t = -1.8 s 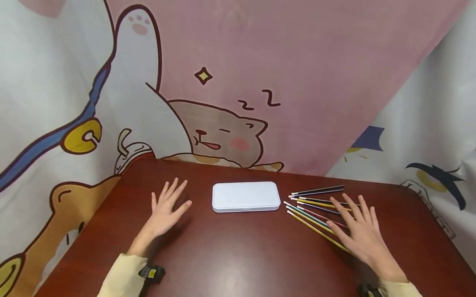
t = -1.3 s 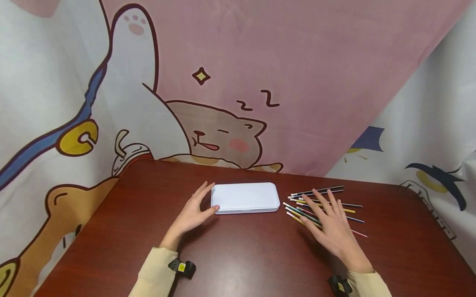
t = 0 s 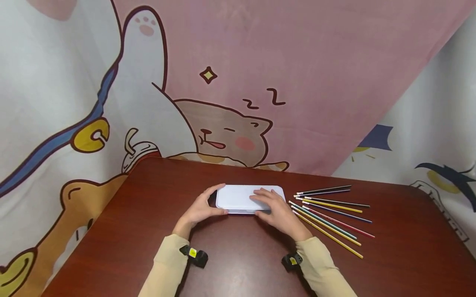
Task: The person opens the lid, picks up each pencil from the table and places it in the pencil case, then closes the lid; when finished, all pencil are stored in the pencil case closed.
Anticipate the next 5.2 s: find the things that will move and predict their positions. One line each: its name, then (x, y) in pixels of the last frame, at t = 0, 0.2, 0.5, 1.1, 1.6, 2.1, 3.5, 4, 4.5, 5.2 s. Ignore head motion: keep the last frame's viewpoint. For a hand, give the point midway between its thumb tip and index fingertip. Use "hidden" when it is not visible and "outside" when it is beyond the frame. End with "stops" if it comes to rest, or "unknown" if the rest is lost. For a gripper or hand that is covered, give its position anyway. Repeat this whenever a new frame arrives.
right hand: (257, 206) (258, 205) (259, 205) (260, 204) (260, 204) (258, 203) (267, 200) (284, 199) (286, 191) (291, 179)

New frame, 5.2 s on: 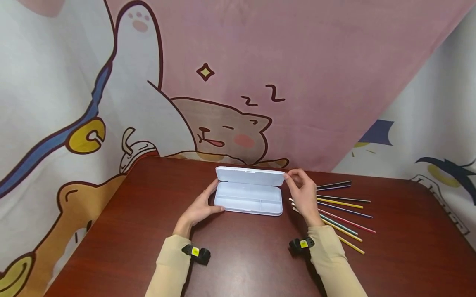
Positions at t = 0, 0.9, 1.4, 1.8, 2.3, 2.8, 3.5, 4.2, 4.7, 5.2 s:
yellow pencil: (332, 233) (332, 233) (332, 233) (332, 233) (332, 233) (324, 234) (316, 231) (307, 224) (301, 219) (290, 214)
right hand: (292, 176) (285, 177) (288, 180) (304, 194) (325, 219) (336, 234) (330, 229) (322, 225) (314, 218) (303, 212)

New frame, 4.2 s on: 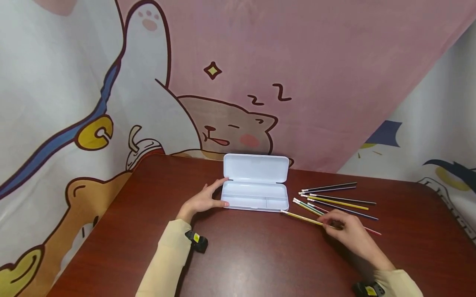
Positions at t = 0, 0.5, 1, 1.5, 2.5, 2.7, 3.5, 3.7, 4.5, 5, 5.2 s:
yellow pencil: (316, 223) (310, 217) (298, 210) (289, 205) (271, 196) (268, 193) (257, 190) (255, 194) (253, 195) hidden hidden
right hand: (326, 225) (318, 219) (308, 212) (299, 207) (280, 196) (277, 194) (265, 191) (264, 195) (264, 196) (267, 194) (271, 195)

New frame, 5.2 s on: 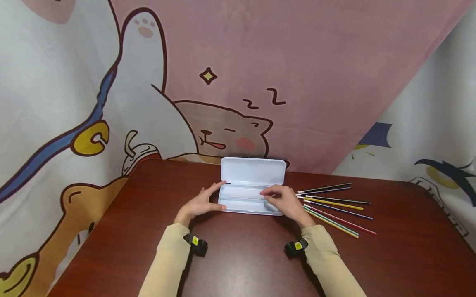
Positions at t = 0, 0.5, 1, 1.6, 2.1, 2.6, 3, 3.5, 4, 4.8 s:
right hand: (268, 197) (281, 203) (297, 206) (312, 211) (324, 216) (334, 221) (337, 224) (331, 223) (330, 223) (329, 218)

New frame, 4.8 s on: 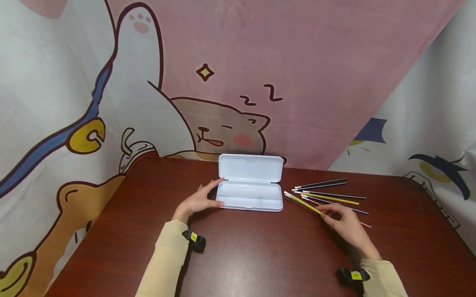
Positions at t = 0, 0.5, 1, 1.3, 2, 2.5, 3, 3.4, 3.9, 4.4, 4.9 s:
yellow pencil: (318, 211) (309, 207) (298, 204) (292, 202) (279, 198) (271, 195) (265, 193) (258, 191) (251, 194) stops
right hand: (326, 213) (316, 210) (305, 207) (300, 204) (287, 200) (280, 197) (273, 194) (267, 192) (261, 193) stops

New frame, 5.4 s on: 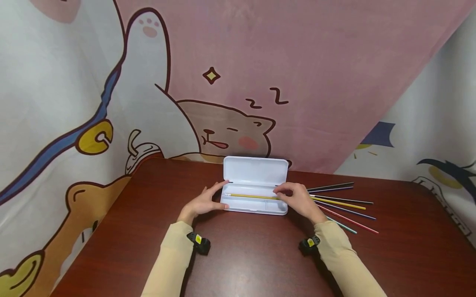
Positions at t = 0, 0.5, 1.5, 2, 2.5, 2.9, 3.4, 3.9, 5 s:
green pencil: (330, 219) (330, 219) (320, 213) (321, 215) (320, 215) (321, 216) (320, 214) (311, 212) (283, 201)
right hand: (281, 194) (306, 196) (335, 218) (335, 221) (333, 221) (333, 220) (331, 217) (322, 214) (295, 205)

